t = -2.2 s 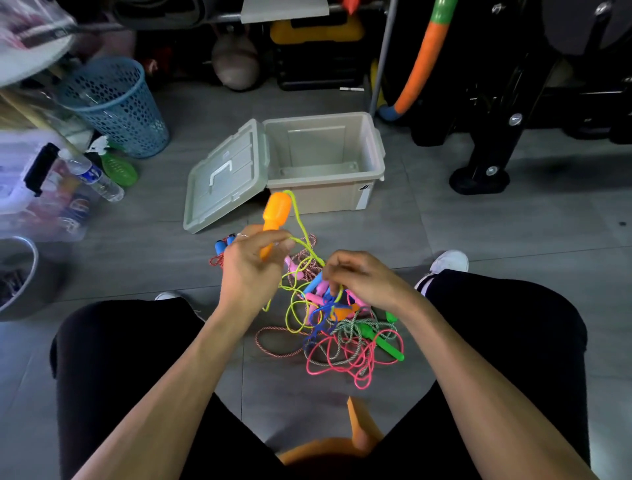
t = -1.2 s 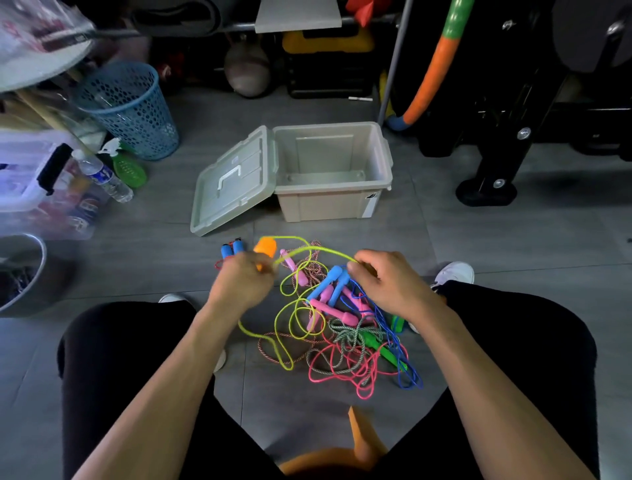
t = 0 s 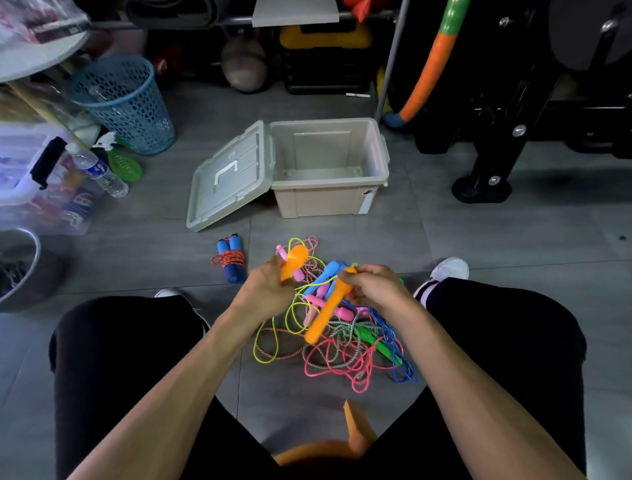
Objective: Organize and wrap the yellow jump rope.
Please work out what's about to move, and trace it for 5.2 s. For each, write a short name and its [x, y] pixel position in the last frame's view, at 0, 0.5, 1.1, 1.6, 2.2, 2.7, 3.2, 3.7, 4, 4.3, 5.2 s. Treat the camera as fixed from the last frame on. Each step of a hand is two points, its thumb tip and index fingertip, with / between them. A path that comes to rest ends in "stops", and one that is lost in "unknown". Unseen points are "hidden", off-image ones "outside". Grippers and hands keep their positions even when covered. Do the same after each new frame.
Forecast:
yellow jump rope with orange handles: [301, 272] [318, 271] [321, 278] [320, 280] [312, 284] [306, 276] [303, 278] [301, 247] [260, 236] [271, 239] [318, 301]
left hand: [287, 283]/[288, 274] [326, 294]/[319, 273] [316, 303]/[311, 277] [298, 296]/[294, 278] [306, 315]/[298, 316] [275, 293]/[283, 279] [267, 288]/[280, 267] [311, 278]/[298, 283] [282, 247]/[277, 253] [288, 236]/[285, 260] [307, 324]/[298, 307]
right hand: [338, 275]/[341, 279] [333, 255]/[340, 268] [328, 238]/[346, 266] [328, 242]/[343, 275] [358, 275]/[362, 282] [353, 292]/[358, 291] [337, 289]/[339, 299] [353, 250]/[352, 274] [311, 294]/[316, 312] [312, 317]/[313, 323] [332, 318]/[342, 321]

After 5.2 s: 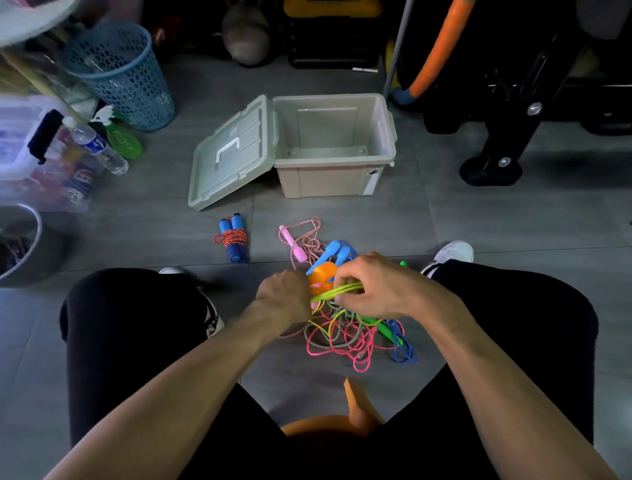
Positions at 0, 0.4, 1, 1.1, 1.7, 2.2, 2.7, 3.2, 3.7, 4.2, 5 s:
yellow jump rope with orange handles: [322, 280] [350, 305] [338, 260] [327, 243] [278, 215] [278, 217] [288, 246] [350, 300] [344, 280] [309, 229] [317, 274]
left hand: [310, 303]/[301, 286] [316, 305]/[323, 284] [317, 276]/[317, 249] [312, 261]/[303, 247] [289, 242]/[281, 241] [295, 241]/[276, 240] [275, 270]/[271, 262] [333, 312]/[326, 282] [333, 296]/[337, 261] [306, 257]/[295, 242] [303, 282]/[292, 264]
right hand: [336, 297]/[346, 300] [351, 251]/[365, 247] [369, 240]/[369, 241] [365, 245]/[367, 250] [352, 266]/[373, 277] [354, 264]/[368, 277] [333, 263]/[346, 278] [348, 250]/[363, 242] [354, 242]/[385, 236] [372, 260]/[373, 272] [325, 273]/[340, 284]

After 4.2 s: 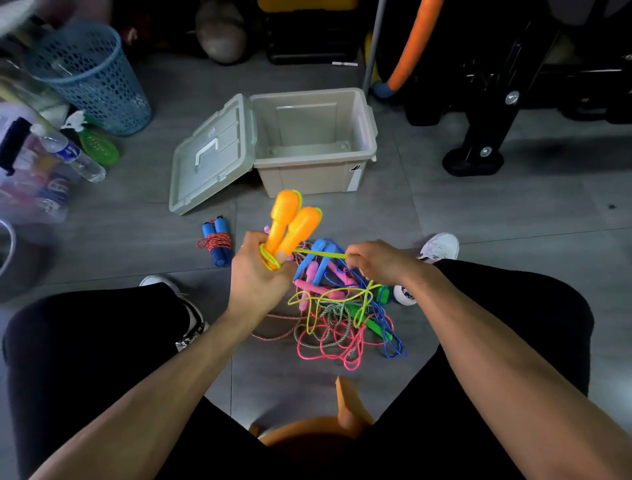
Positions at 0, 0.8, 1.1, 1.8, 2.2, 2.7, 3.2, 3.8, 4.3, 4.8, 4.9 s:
yellow jump rope with orange handles: [287, 232] [297, 277] [331, 314] [295, 249] [303, 283] [339, 315] [325, 291] [273, 245] [323, 291] [338, 314] [336, 313]
left hand: [285, 260]/[273, 246] [285, 285]/[274, 268] [301, 328]/[307, 303] [292, 271]/[285, 255] [283, 294]/[280, 271] [321, 333]/[318, 302] [327, 308]/[328, 262] [283, 244]/[270, 257] [327, 289]/[311, 274] [334, 318]/[329, 296] [330, 317]/[327, 296]
right hand: [354, 259]/[355, 270] [304, 275]/[320, 286] [328, 265]/[341, 259] [338, 278]/[357, 291] [321, 295]/[328, 302] [336, 274]/[352, 266] [348, 261]/[362, 266] [321, 292]/[328, 317] [329, 273]/[329, 277] [342, 272]/[359, 260] [346, 267]/[362, 260]

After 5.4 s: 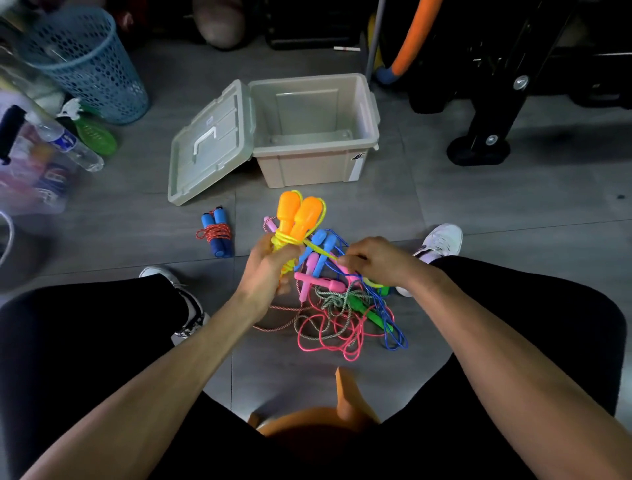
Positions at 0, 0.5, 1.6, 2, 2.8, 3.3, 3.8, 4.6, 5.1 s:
yellow jump rope with orange handles: [292, 231] [312, 278] [282, 259] [332, 301] [298, 252] [284, 255] [315, 246] [295, 244] [307, 237]
left hand: [303, 250]/[296, 250] [288, 287]/[296, 255] [270, 280]/[261, 263] [312, 308]/[312, 291] [302, 274]/[292, 263] [280, 284]/[267, 271] [319, 273]/[304, 238] [283, 271]/[269, 243] [283, 265]/[281, 223]
right hand: [338, 258]/[356, 273] [324, 266]/[337, 270] [314, 300]/[314, 300] [311, 277]/[318, 271] [326, 259]/[327, 276] [319, 285]/[309, 290] [309, 239]/[317, 239] [317, 265]/[328, 283] [316, 241]/[339, 257]

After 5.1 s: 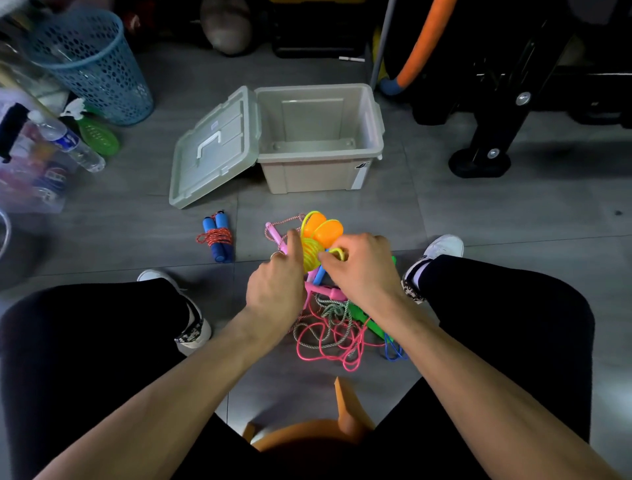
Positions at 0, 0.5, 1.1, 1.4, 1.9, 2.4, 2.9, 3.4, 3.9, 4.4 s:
yellow jump rope with orange handles: [314, 245] [320, 230] [312, 220] [304, 222] [305, 230] [302, 246] [305, 258] [300, 258] [300, 255] [299, 248]
left hand: [288, 273]/[288, 231] [310, 269]/[308, 214] [302, 225]/[302, 210] [296, 229]/[301, 216] [304, 228]/[306, 221] [295, 242]/[284, 239] [293, 237]/[281, 242] [290, 237]/[286, 238] [283, 236]/[297, 236] [284, 230]/[296, 233]
right hand: [323, 250]/[347, 267] [328, 223]/[329, 217] [323, 205]/[323, 195] [319, 210]/[322, 207] [319, 207]/[317, 206] [308, 237]/[302, 225] [306, 237]/[312, 236] [310, 231]/[317, 239] [304, 229]/[306, 227] [306, 221]/[312, 222]

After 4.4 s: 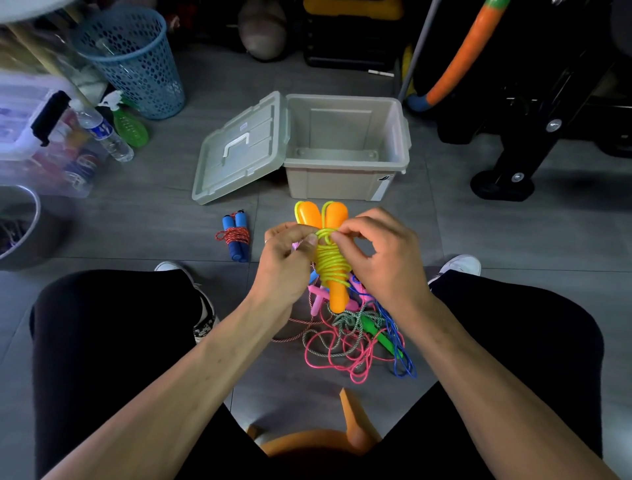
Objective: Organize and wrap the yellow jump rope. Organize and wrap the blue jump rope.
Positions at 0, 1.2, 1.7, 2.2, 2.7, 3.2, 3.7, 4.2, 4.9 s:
yellow jump rope with orange handles: [329, 255] [320, 254] [313, 268] [304, 267] [280, 266] [257, 247] [267, 220] [258, 215] [254, 218]
blue jump rope with light blue handles: [393, 336] [393, 336] [393, 336] [393, 336] [393, 336] [393, 336] [393, 336] [393, 336] [333, 213]
left hand: [314, 236]/[325, 240] [329, 224]/[330, 232] [319, 239]/[314, 246] [311, 238]/[306, 243] [278, 258]/[283, 260] [260, 243]/[258, 253] [260, 246]/[267, 242] [264, 241]/[267, 229] [311, 270]/[312, 271]
right hand: [338, 229]/[344, 231] [341, 239]/[342, 239] [322, 252]/[342, 272] [318, 257]/[331, 278] [309, 263]/[316, 275] [301, 244]/[302, 251] [314, 256]/[314, 263] [315, 244]/[315, 250] [355, 273]/[355, 277]

